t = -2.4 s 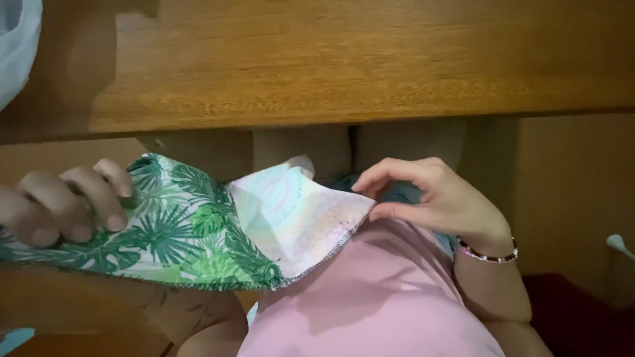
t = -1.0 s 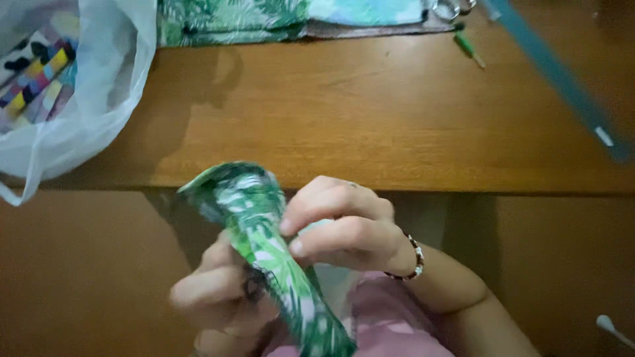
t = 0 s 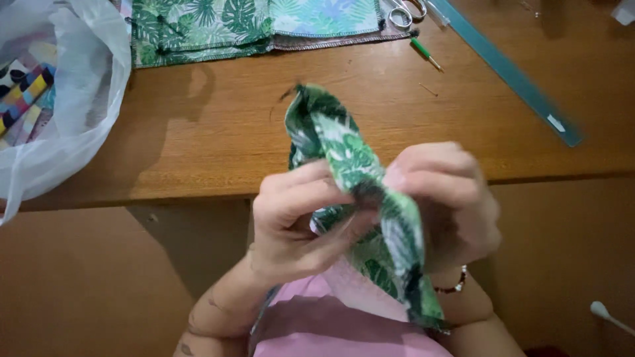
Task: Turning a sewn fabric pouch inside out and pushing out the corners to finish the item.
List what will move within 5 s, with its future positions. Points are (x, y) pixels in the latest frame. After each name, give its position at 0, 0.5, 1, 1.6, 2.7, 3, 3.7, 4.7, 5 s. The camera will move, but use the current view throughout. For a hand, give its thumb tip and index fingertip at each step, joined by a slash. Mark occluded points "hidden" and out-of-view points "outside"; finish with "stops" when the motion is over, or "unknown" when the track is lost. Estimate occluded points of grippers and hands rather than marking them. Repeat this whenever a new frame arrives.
green leaf-print fabric pouch: (359, 203) (342, 203) (335, 225) (367, 199) (337, 236) (346, 235) (346, 162) (332, 246) (336, 244)
left hand: (378, 214)/(373, 203) (331, 194)/(328, 199) (348, 218)/(298, 233) (344, 179)/(336, 178) (291, 231)/(305, 237) (297, 219)/(309, 224) (292, 121)/(296, 124) (327, 257)/(335, 258) (358, 286)/(352, 272)
right hand: (411, 202)/(397, 178) (382, 182)/(395, 153) (367, 226)/(397, 219) (437, 158)/(431, 153) (359, 332)/(375, 238) (389, 243)/(387, 233) (410, 119)/(406, 118) (382, 268)/(371, 250) (390, 272)/(371, 257)

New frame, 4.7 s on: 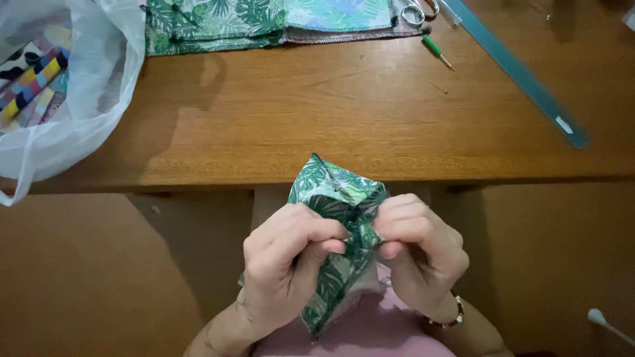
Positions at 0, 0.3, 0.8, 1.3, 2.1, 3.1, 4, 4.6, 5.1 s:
green leaf-print fabric pouch: (339, 233) (343, 232) (342, 225) (349, 222) (346, 219) (345, 213) (344, 224) (334, 233) (327, 240)
left hand: (335, 242)/(342, 245) (364, 273)/(358, 260) (349, 263)/(353, 262) (370, 284)/(364, 263) (351, 262)/(350, 251) (348, 257)/(343, 263) (340, 252)/(337, 249) (356, 322)/(333, 277) (304, 267)/(303, 271)
right hand: (389, 255)/(378, 239) (396, 260)/(376, 247) (381, 280)/(384, 269) (391, 284)/(384, 265) (370, 266)/(367, 255) (364, 266)/(364, 258) (372, 266)/(376, 241) (381, 257)/(368, 256) (397, 252)/(381, 250)

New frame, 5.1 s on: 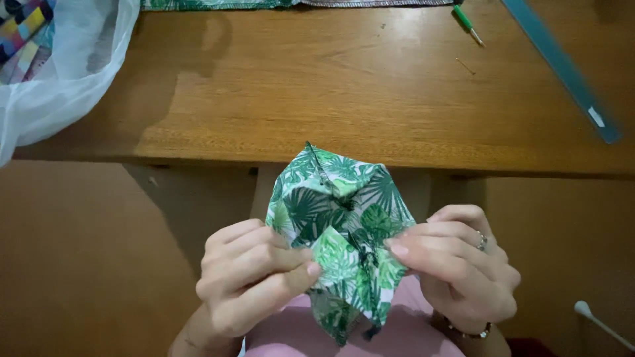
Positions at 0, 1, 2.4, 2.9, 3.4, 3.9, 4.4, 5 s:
left hand: (316, 262)/(314, 265) (375, 283)/(365, 265) (384, 280)/(372, 260) (363, 266)/(358, 251) (352, 301)/(363, 280) (347, 314)/(360, 287) (323, 309)/(350, 312) (365, 304)/(366, 283)
right hand: (416, 251)/(397, 247) (398, 281)/(385, 267) (405, 270)/(397, 258) (378, 276)/(383, 242) (400, 301)/(379, 284) (436, 337)/(381, 299) (427, 335)/(367, 298) (378, 315)/(384, 270)

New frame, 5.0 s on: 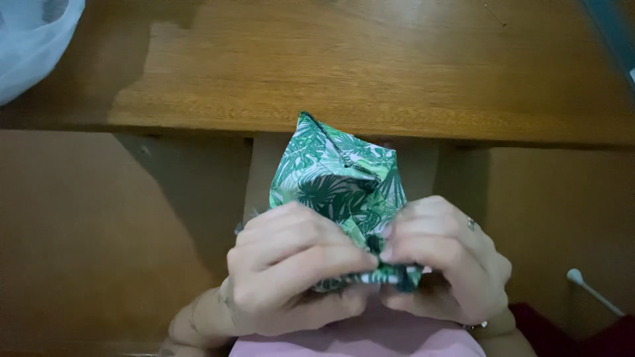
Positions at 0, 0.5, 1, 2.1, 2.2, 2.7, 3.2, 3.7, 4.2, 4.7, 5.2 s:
green leaf-print fabric pouch: (342, 203) (343, 207) (343, 206) (338, 205) (338, 203) (344, 216) (343, 210) (341, 207) (334, 219) (346, 221) (350, 210)
left hand: (369, 286)/(370, 262) (362, 239)/(360, 230) (362, 242)/(359, 229) (353, 260)/(356, 252) (359, 266)/(360, 259) (357, 321)/(355, 301) (352, 287)/(371, 278) (373, 259)/(371, 243) (357, 242)/(352, 230) (359, 235)/(354, 218) (357, 219)/(352, 205)
right hand: (381, 294)/(389, 247) (387, 233)/(388, 223) (385, 235)/(394, 230) (372, 267)/(381, 245) (374, 295)/(380, 251) (396, 276)/(384, 275) (391, 285)/(376, 267) (390, 253)/(393, 238) (379, 212)/(380, 208) (403, 184)/(404, 179) (484, 31)/(498, 37)

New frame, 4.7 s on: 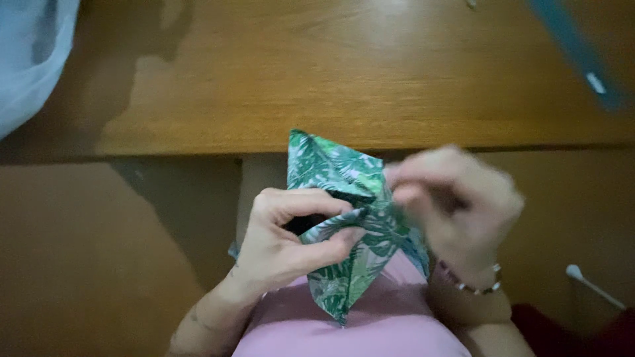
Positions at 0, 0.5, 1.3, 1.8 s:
small metal sewing pin: hidden hidden (416, 230) (376, 220)
left hand: (361, 232)/(354, 217) (357, 217)/(351, 205) (365, 222)/(355, 205) (355, 219)/(350, 208)
right hand: (397, 180)/(397, 174) (453, 25)/(467, 29) (415, 264)/(451, 265) (379, 228)/(418, 260)

